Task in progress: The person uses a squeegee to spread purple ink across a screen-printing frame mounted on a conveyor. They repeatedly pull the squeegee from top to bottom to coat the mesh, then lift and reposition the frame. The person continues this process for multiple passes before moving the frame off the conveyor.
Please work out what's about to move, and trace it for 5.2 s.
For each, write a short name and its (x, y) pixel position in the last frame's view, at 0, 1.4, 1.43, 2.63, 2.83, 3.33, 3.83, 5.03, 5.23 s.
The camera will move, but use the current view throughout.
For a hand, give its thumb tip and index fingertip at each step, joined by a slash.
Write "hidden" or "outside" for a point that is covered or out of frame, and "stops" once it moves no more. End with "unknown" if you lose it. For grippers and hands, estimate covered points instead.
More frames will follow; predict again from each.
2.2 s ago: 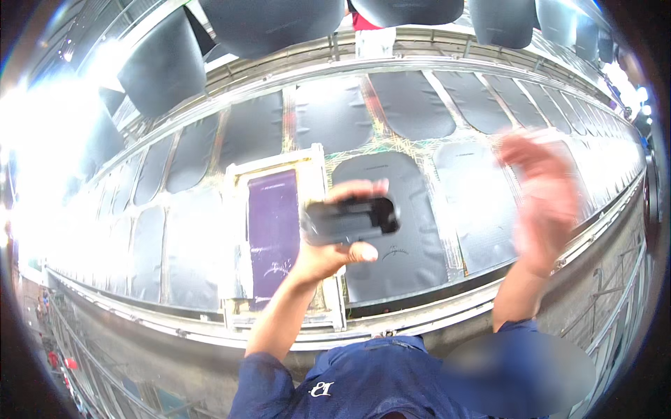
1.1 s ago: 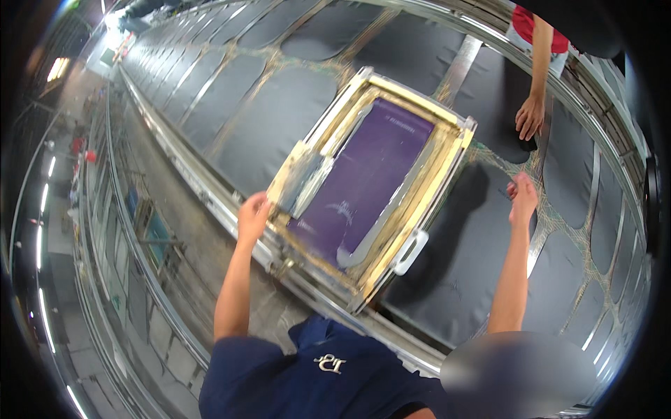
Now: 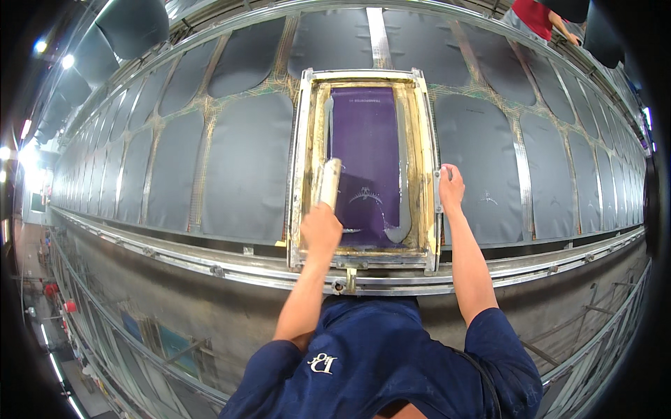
screen-printing frame with purple mesh: (364, 168) (378, 142) (378, 142) (378, 142) (378, 142) (378, 142) (378, 142) (271, 132) (262, 133)
wooden-handled squeegee: (328, 194) (387, 10) (384, 11) (397, 13) (387, 3) (378, 26) (391, 78) (102, 136) (96, 151)
left hand: (331, 212)/(323, 213) (360, 75)/(357, 69) (361, 74)/(357, 68) (365, 175)/(368, 169) (362, 108)/(360, 101) (365, 73)/(358, 68) (369, 184)/(371, 178) (240, 202)/(243, 191) (229, 218)/(233, 207)
right hand: (444, 167)/(444, 166) (391, 80)/(395, 72) (391, 79)/(395, 71) (414, 178)/(410, 169) (402, 111)/(401, 102) (394, 75)/(397, 68) (415, 188)/(412, 176) (347, 123)/(351, 129) (334, 121)/(338, 128)

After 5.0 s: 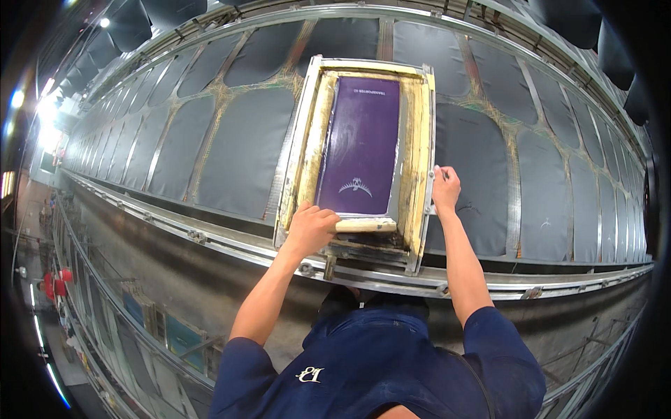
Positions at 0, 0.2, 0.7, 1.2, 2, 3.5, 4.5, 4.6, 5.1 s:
screen-printing frame with purple mesh: (360, 159) (349, 157) (356, 162) (356, 162) (356, 162) (356, 162) (266, 147) (256, 146) (268, 154)
wooden-handled squeegee: (356, 225) (341, 241) (351, 162) (363, 85) (349, 216) (353, 217) (245, 196) (232, 195) (232, 206)
left hand: (331, 232)/(337, 222) (312, 244)/(322, 236) (323, 163)/(334, 155) (349, 90)/(347, 85) (328, 213)/(333, 208) (329, 214)/(331, 208) (234, 198)/(236, 192) (220, 198)/(221, 192) (217, 205)/(221, 200)
right hand: (438, 168)/(439, 174) (428, 165)/(428, 171) (424, 177)/(429, 180) (378, 93)/(383, 84) (374, 222)/(370, 210) (375, 224)/(372, 211) (332, 150)/(336, 154) (315, 147)/(319, 152) (313, 154)/(320, 156)

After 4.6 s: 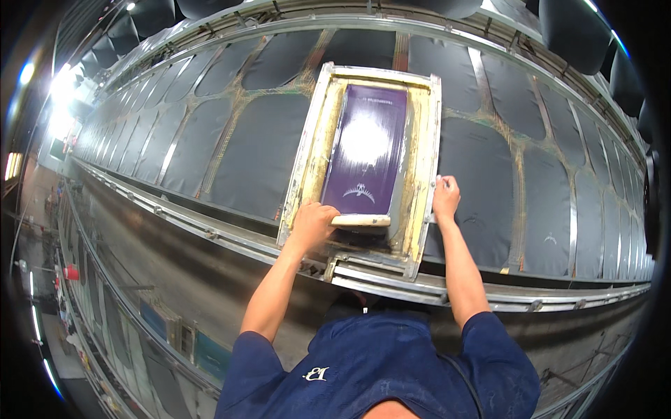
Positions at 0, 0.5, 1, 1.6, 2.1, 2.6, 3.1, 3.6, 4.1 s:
screen-printing frame with purple mesh: (364, 164) (367, 173) (365, 169) (365, 169) (365, 169) (365, 169) (365, 169) (365, 169) (349, 159)
wooden-handled squeegee: (352, 221) (352, 234) (377, 110) (377, 112) (358, 225) (383, 96) (377, 126) (356, 221) (341, 219)
left hand: (335, 223)/(339, 217) (327, 230)/(336, 225) (358, 113)/(361, 109) (364, 117)/(362, 111) (337, 219)/(340, 216) (368, 103)/(367, 95) (362, 131)/(361, 124) (334, 222)/(339, 213) (312, 225)/(319, 213)
right hand: (440, 178)/(440, 182) (435, 184)/(438, 186) (395, 118)/(399, 109) (392, 123)/(397, 116) (382, 232)/(380, 221) (396, 109)/(401, 102) (393, 138)/(397, 131) (403, 189)/(414, 181) (430, 161)/(433, 168)

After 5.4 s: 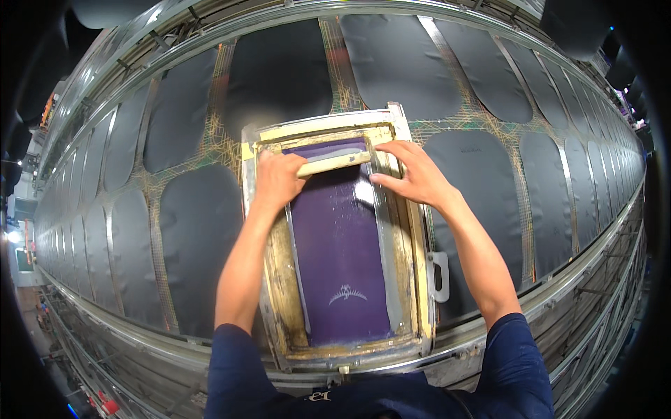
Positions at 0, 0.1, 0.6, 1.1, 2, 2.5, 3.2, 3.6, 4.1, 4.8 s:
screen-printing frame with purple mesh: (338, 241) (338, 241) (338, 241) (338, 241) (338, 241) (338, 241) (277, 238) (210, 253) (225, 244) (211, 253)
wooden-handled squeegee: (328, 163) (330, 153) (334, 173) (356, 313) (339, 162) (353, 322) (294, 324) (223, 343) (209, 269) (186, 217)
left hand: (303, 179)/(305, 166) (306, 166)/(303, 151) (315, 189)/(311, 176) (329, 320)/(334, 312) (316, 179)/(314, 166) (332, 329)/(335, 318) (271, 333)/(271, 320) (207, 348)/(205, 338) (190, 277)/(192, 267) (182, 230)/(175, 219)
right hand: (379, 177)/(381, 152) (362, 163)/(363, 140) (362, 184)/(365, 171) (387, 309)/(383, 301) (364, 173)/(365, 160) (388, 306)/(394, 285) (387, 229)/(390, 232) (295, 250)/(302, 253) (296, 257)/(305, 259) (281, 267)/(290, 268)

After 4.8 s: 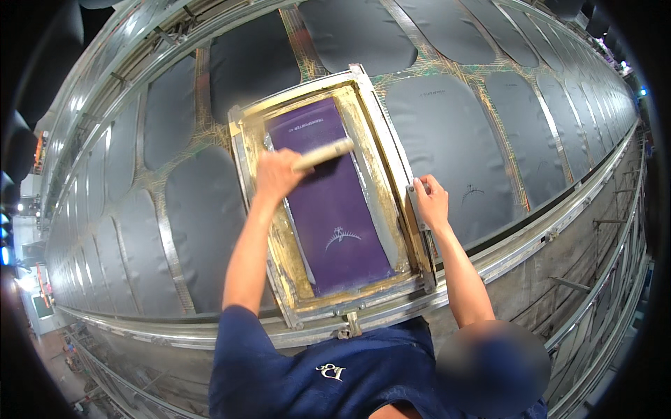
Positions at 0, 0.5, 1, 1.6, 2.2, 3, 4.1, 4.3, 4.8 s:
wooden-handled squeegee: (313, 158) (355, 259) (352, 249) (281, 255) (278, 170) (304, 137) (350, 266) (346, 245) (302, 94)
left hand: (309, 172)/(299, 163) (334, 250)/(350, 246) (337, 237)/(351, 236) (291, 268)/(279, 271) (287, 190)/(276, 189) (292, 152)/(288, 143) (335, 279)/(335, 265) (328, 260)/(327, 248) (291, 108)/(285, 101)
right hand: (417, 181)/(418, 184) (409, 171)/(410, 172) (409, 174)/(410, 174) (406, 172)/(408, 170) (411, 174)/(413, 173) (375, 127)/(376, 113) (383, 255)/(376, 252) (377, 241)/(372, 234) (327, 98)/(327, 89)

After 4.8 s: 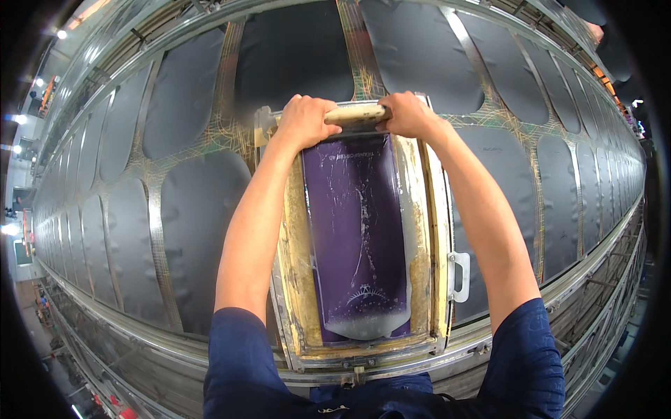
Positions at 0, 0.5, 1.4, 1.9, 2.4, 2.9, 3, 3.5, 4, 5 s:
screen-printing frame with purple mesh: (356, 233) (356, 233) (344, 233) (236, 251) (246, 241) (239, 245) stops
wooden-handled squeegee: (354, 114) (371, 255) (351, 315) (237, 337) (235, 304) (219, 174) (214, 158) (225, 194) (242, 312) (218, 190)
left hand: (338, 130)/(331, 118) (350, 266)/(350, 258) (328, 323)/(330, 318) (221, 340)/(220, 335) (217, 308)/(218, 302) (205, 185)/(200, 178) (204, 171)/(197, 163) (215, 209)/(208, 197) (228, 317)/(223, 311) (209, 203)/(203, 196)
right hand: (383, 127)/(385, 116) (405, 256)/(405, 251) (451, 222)/(451, 226) (319, 251)/(325, 250) (315, 256)/(324, 253) (228, 186)/(236, 155) (229, 167)/(236, 146) (241, 204)/(250, 192) (268, 319)/(261, 311) (238, 196)/(242, 185)

